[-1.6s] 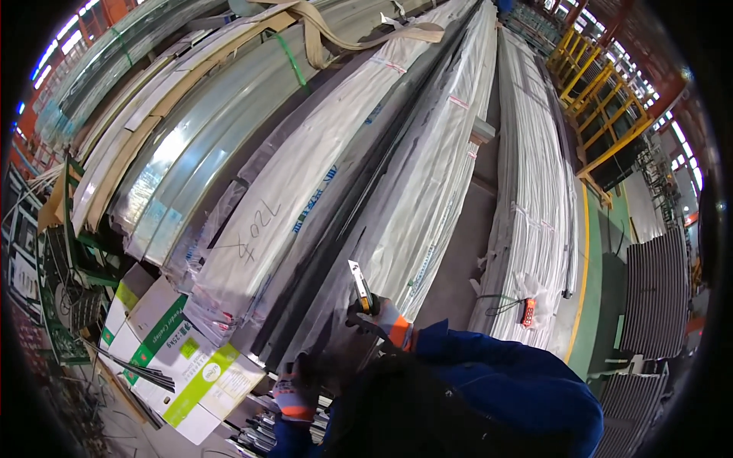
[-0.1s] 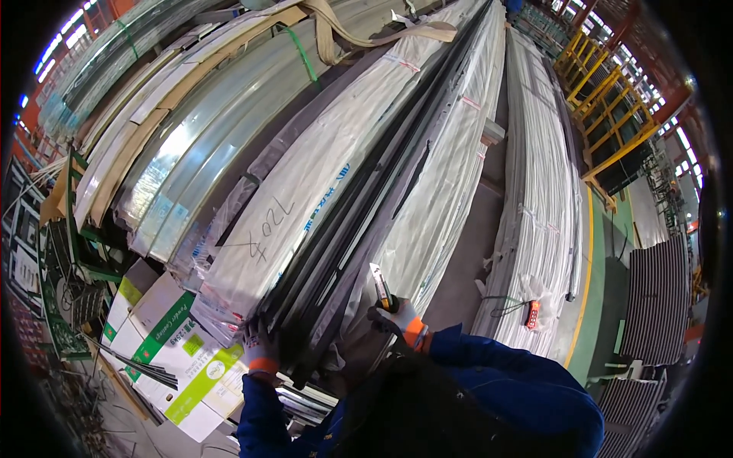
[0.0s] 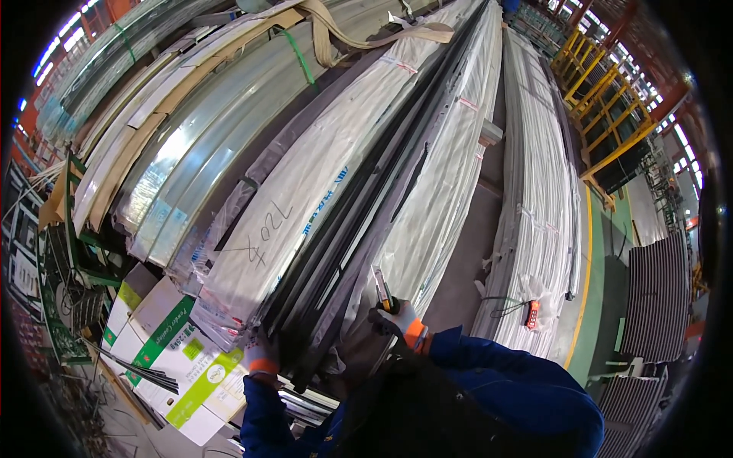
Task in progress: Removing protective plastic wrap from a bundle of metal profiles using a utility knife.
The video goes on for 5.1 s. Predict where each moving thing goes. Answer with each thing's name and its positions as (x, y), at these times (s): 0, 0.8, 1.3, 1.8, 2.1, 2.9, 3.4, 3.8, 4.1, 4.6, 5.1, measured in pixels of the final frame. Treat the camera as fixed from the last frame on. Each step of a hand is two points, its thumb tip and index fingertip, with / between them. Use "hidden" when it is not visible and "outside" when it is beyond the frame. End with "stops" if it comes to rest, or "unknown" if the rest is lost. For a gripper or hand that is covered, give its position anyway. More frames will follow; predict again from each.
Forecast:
black and yellow utility knife: (383, 291) (382, 292) (388, 288) (419, 247) (407, 250) stops
bunch of long black metal profiles: (372, 189) (375, 186) (376, 193) (374, 187) (376, 190) (376, 210) (375, 216) (377, 209) stops
left hand: (276, 335)/(261, 319) (288, 331)/(270, 315) (292, 326)/(269, 304) (294, 323)/(274, 304) (287, 323)/(276, 310) (293, 325)/(273, 296) (269, 350)/(258, 338) (302, 367)/(283, 362) (300, 367)/(280, 362) (295, 369)/(276, 353) (285, 361)/(281, 350)
right hand: (374, 311)/(374, 311) (373, 311)/(374, 309) (382, 302)/(378, 303) (410, 271)/(422, 253) (408, 279)/(421, 255) (343, 298)/(327, 273) (344, 292)/(328, 267) (346, 287)/(331, 269) (348, 288)/(329, 271) (342, 295)/(322, 278) (337, 292)/(318, 277)

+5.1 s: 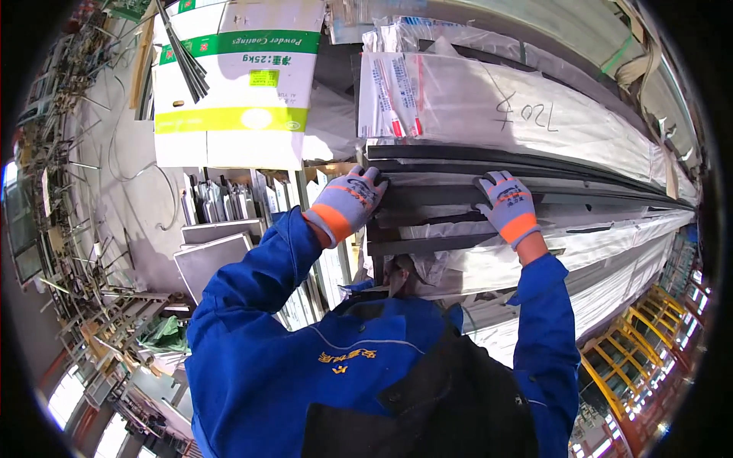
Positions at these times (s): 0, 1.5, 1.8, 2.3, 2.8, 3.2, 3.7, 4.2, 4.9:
bunch of long black metal profiles: (555, 197) (575, 229) (568, 241) (571, 262) (566, 280) (559, 287) (583, 282) (602, 284) (576, 284)
single long dark metal profile: hidden hidden hidden hidden (500, 238) (495, 235) (558, 206) (650, 154) (487, 148)
translucent plastic wrap: (441, 231) (441, 231) (441, 231) (441, 231) (441, 231) (441, 231) (441, 231) (649, 211) (590, 216)
left hand: (372, 199)/(379, 184) (359, 157)/(358, 148) (356, 173)/(355, 160) (348, 253)/(359, 248) (359, 315)/(372, 296) (380, 269)/(390, 236) (385, 218)/(403, 199) (410, 41)/outside (381, 155)/(382, 133)
right hand: (479, 208)/(482, 178) (486, 246)/(483, 220) (485, 258)/(481, 236) (475, 272)/(480, 246) (469, 299)/(469, 281) (466, 311)/(466, 298) (468, 309)/(468, 293) (465, 308)/(466, 288) (458, 309)/(458, 292)

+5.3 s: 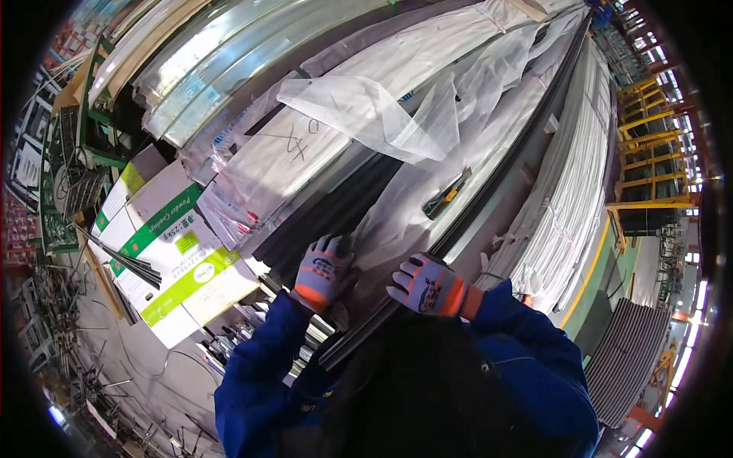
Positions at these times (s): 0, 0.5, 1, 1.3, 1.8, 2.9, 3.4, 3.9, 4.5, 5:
bunch of long black metal profiles: (487, 195) (488, 193) (482, 197) (464, 187) (476, 187) (468, 192) (480, 198) (485, 204) (497, 185) (520, 164)
single long dark metal profile: hidden hidden hidden hidden (370, 189) (370, 189) (370, 189) (370, 189) (443, 157) (555, 155)
translucent plastic wrap: (424, 143) (407, 137) (405, 143) (396, 149) (401, 147) (403, 153) (391, 152) (394, 155) (412, 129) (412, 129)
left hand: (353, 274)/(348, 252) (300, 236)/(291, 223) (298, 250)/(302, 231) (330, 273)/(339, 250) (312, 259)/(318, 238) (336, 276)/(338, 264) (286, 255)/(291, 241) (333, 294)/(336, 275) (301, 288)/(294, 276) (307, 339)/(314, 314)
right hand: (403, 297)/(393, 288) (410, 293)/(400, 284) (409, 287)/(399, 276) (387, 266)/(379, 253) (399, 279)/(392, 272) (378, 282)/(369, 273) (395, 292)/(391, 287) (403, 294)/(397, 286) (397, 292)/(389, 282) (401, 294)/(386, 277)

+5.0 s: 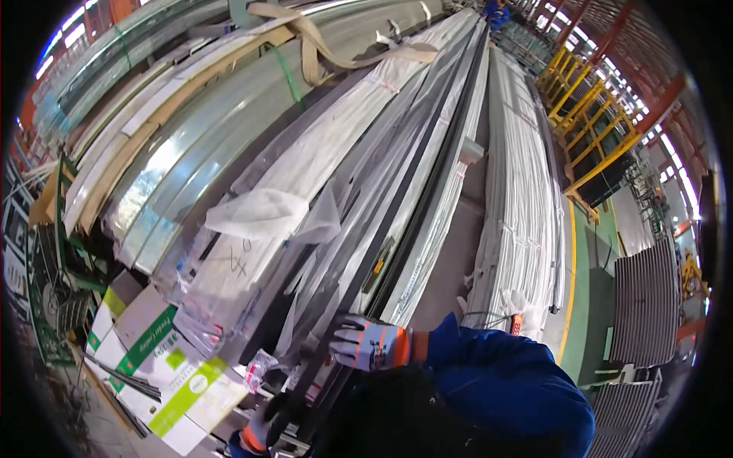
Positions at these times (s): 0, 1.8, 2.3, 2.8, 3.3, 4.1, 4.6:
bunch of long black metal profiles: (421, 218) (442, 179) (440, 186) (435, 188) (448, 174) (443, 180) (440, 186)
left hand: (289, 419)/(291, 397) (317, 429)/(308, 400) (324, 436)/(317, 403) (322, 428)/(316, 398) (329, 389)/(337, 366) (309, 382)/(311, 366) (298, 385)/(300, 373)
right hand: (354, 364)/(336, 353) (349, 374)/(332, 366) (345, 373)/(338, 368) (354, 380)/(333, 367) (358, 349)/(349, 324) (355, 328)/(365, 305) (389, 329)/(395, 302)

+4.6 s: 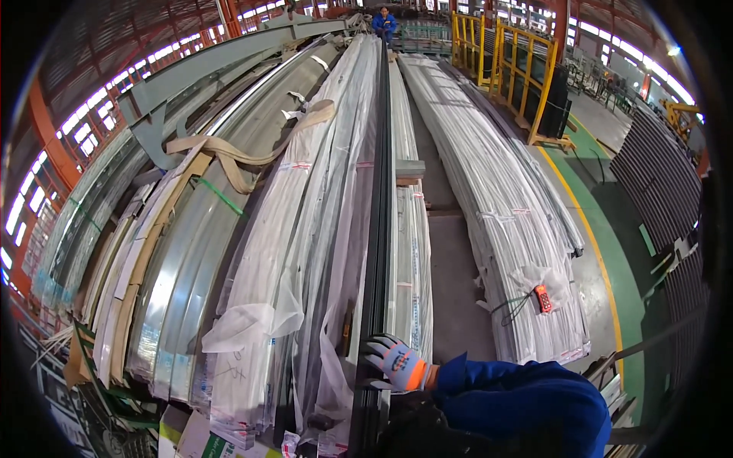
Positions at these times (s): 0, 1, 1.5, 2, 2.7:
black and yellow utility knife: (346, 330) (346, 330) (346, 330) (334, 320) (402, 317)
bunch of long black metal profiles: (379, 229) (460, 225) (485, 230) (495, 233) (547, 218)
left hand: (348, 450)/(347, 439) (461, 358)/(461, 353) (486, 365)/(483, 345) (333, 330)/(321, 317) (411, 310)/(409, 315)
right hand: (370, 382)/(366, 356) (471, 376)/(457, 373) (493, 363)/(485, 363) (483, 356)/(479, 356) (549, 340)/(540, 337)

